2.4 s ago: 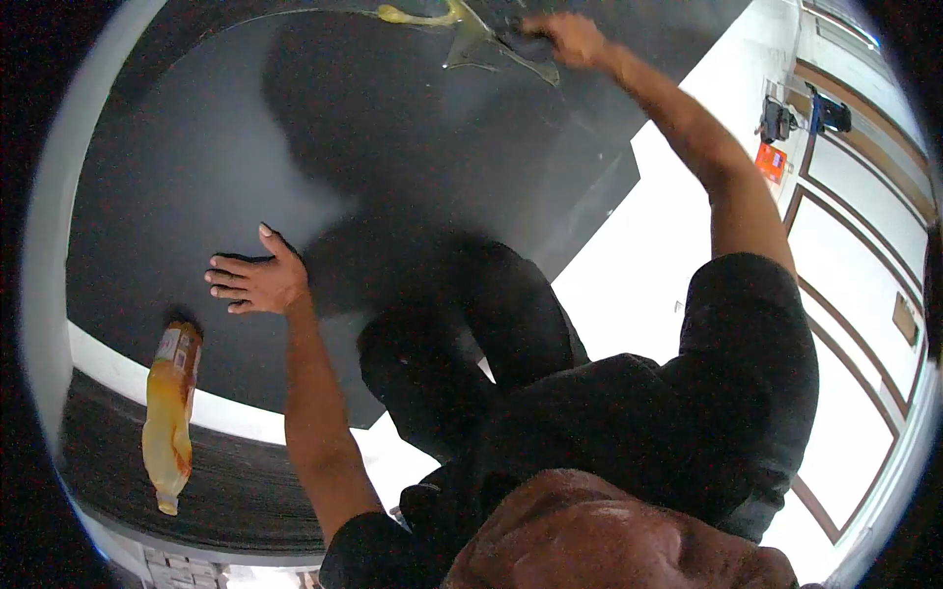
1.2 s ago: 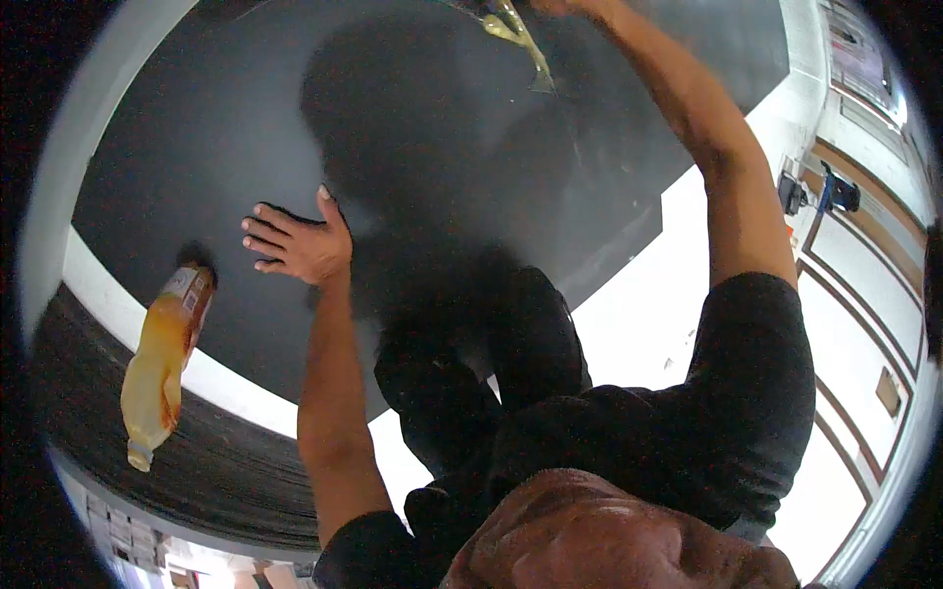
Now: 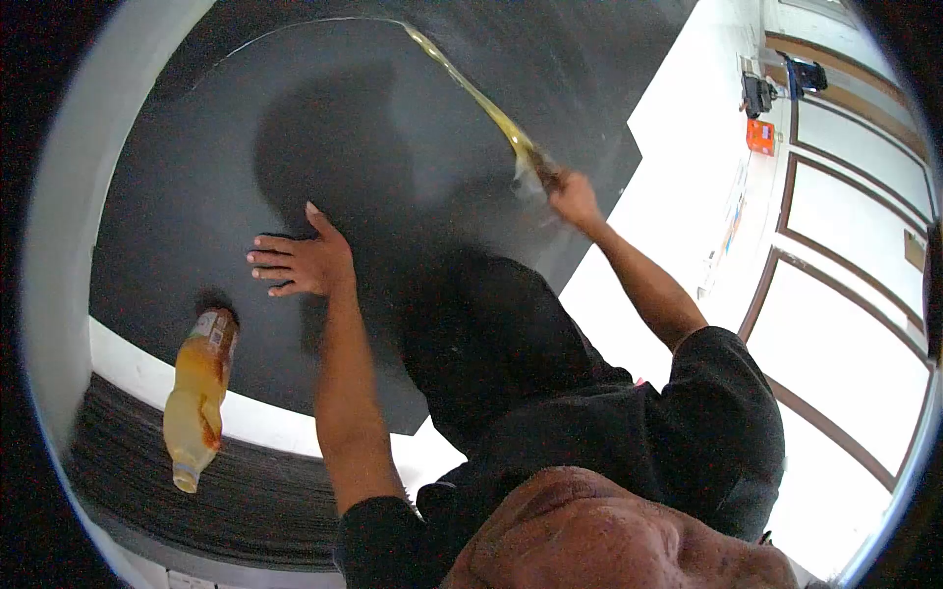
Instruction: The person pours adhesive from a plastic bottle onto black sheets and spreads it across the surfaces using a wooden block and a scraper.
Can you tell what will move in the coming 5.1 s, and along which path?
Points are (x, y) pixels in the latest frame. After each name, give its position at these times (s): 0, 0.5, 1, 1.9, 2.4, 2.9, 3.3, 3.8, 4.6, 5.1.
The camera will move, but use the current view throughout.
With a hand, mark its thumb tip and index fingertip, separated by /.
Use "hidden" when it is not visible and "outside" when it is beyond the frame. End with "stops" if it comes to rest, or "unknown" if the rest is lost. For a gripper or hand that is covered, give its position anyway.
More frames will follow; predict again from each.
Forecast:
flat dark scraper: (541, 168) (534, 109) (525, 44) (589, 134) (613, 156) (578, 158) (617, 148) (604, 157) (578, 172) (583, 166)

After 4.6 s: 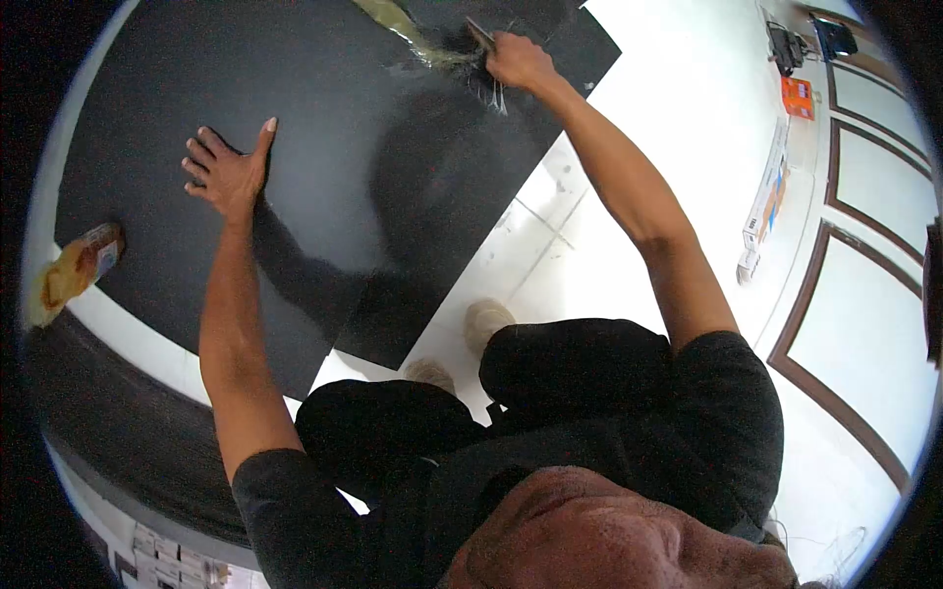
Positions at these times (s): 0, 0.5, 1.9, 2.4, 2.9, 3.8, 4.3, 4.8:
flat dark scraper: (480, 37) (502, 40) hidden (364, 47) (473, 168) (417, 148) (213, 53) (154, 68)

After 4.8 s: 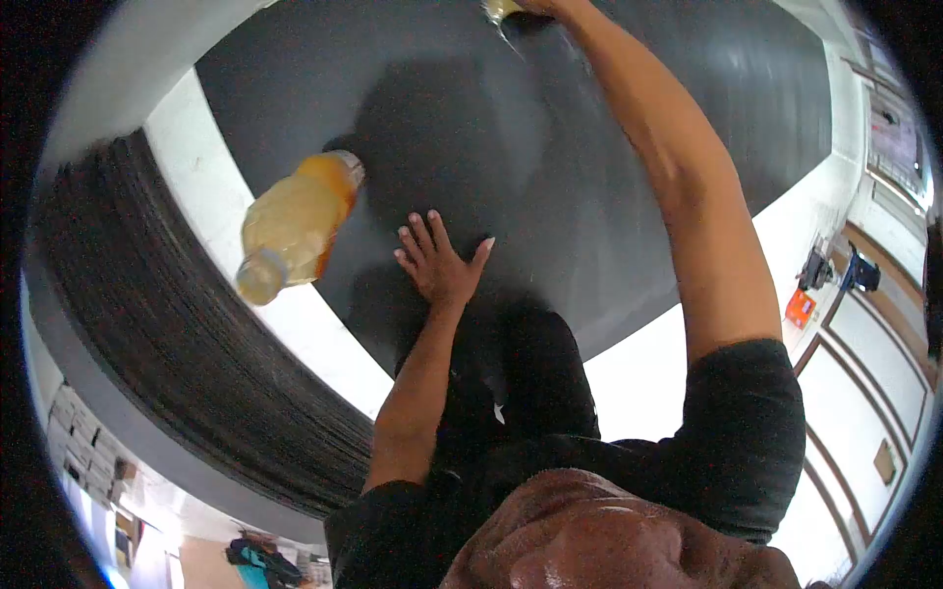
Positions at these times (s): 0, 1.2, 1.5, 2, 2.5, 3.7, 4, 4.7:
plastic bottle of yellow adhesive: (299, 224) (156, 301) (160, 308) stops
flat dark scraper: (508, 9) outside outside outside outside outside outside (234, 40)
left hand: (490, 241)/(430, 211) (208, 245)/(181, 260) (212, 247)/(182, 270) (318, 242)/(266, 269) unknown
right hand: outside outside outside outside outside outside outside (252, 60)/(257, 43)

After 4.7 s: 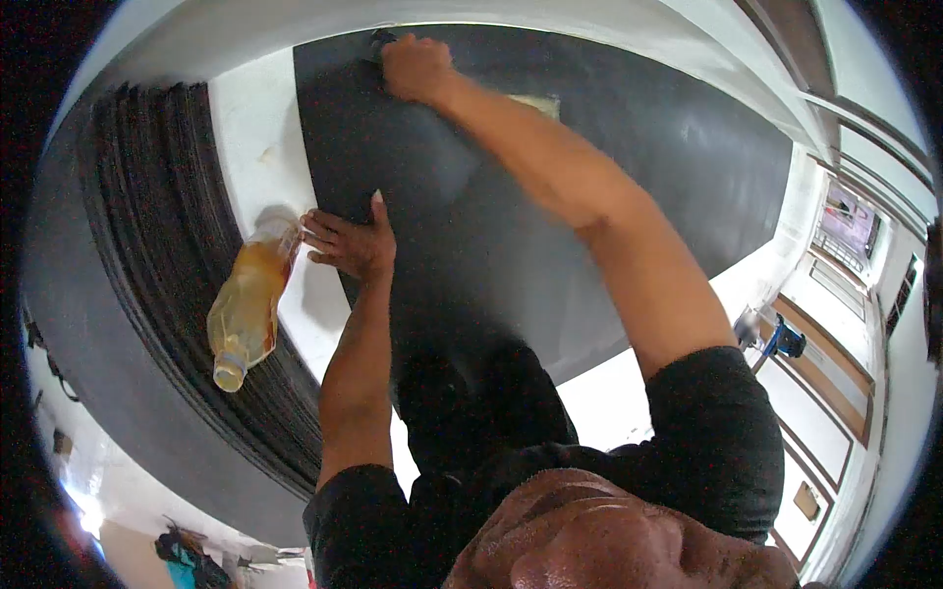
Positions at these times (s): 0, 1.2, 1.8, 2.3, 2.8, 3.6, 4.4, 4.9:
flat dark scraper: (383, 44) (364, 112) (474, 228) (571, 208) (577, 219) (586, 238) (561, 294) (533, 145)
left hand: (379, 195)/(309, 213) (374, 200)/(311, 215) (384, 293)/(341, 294) (392, 291)/(346, 298) stops
right hand: (397, 77)/(401, 59) (391, 111)/(383, 98) (487, 241)/(468, 220) (562, 205)/(567, 201) (565, 146)/(567, 139) (588, 248)/(596, 240) (573, 309)/(570, 292) (541, 136)/(545, 125)

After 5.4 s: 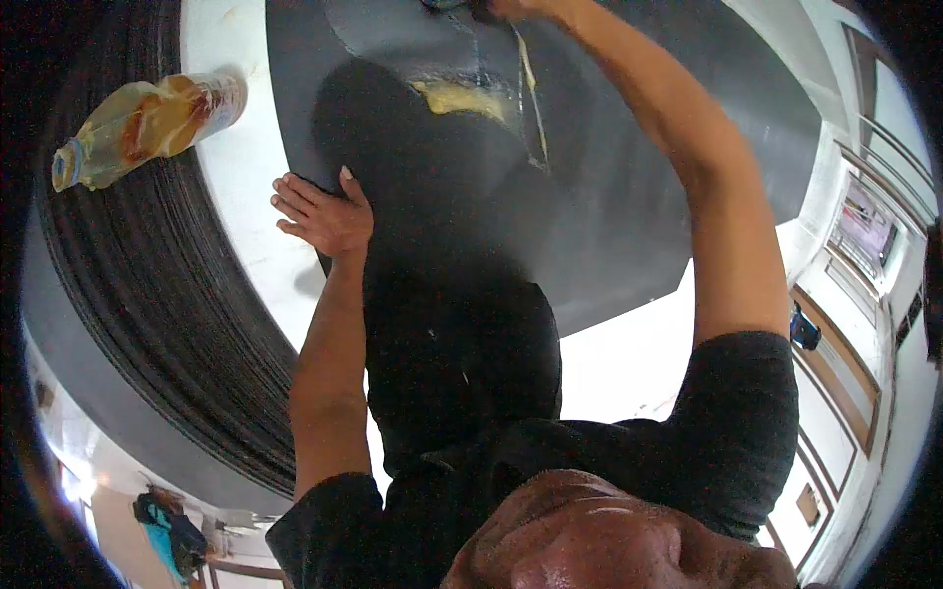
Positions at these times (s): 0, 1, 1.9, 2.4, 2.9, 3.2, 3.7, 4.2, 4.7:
flat dark scraper: hidden hidden (540, 283) (582, 293) (588, 281) (601, 264) (553, 281) (521, 298) (554, 223)

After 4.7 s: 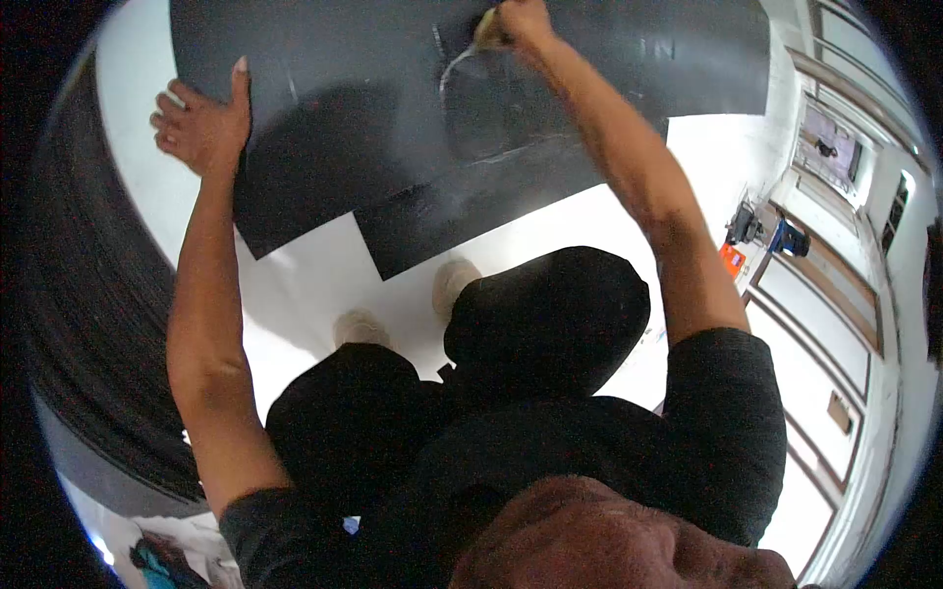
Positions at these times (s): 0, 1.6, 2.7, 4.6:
flat dark scraper: (491, 27) hidden (364, 158) hidden
left hand: (245, 67)/(170, 81) (218, 91)/(168, 75) (265, 201)/(201, 156) unknown
right hand: (497, 7)/(497, 10) outside (396, 191)/(393, 167) unknown

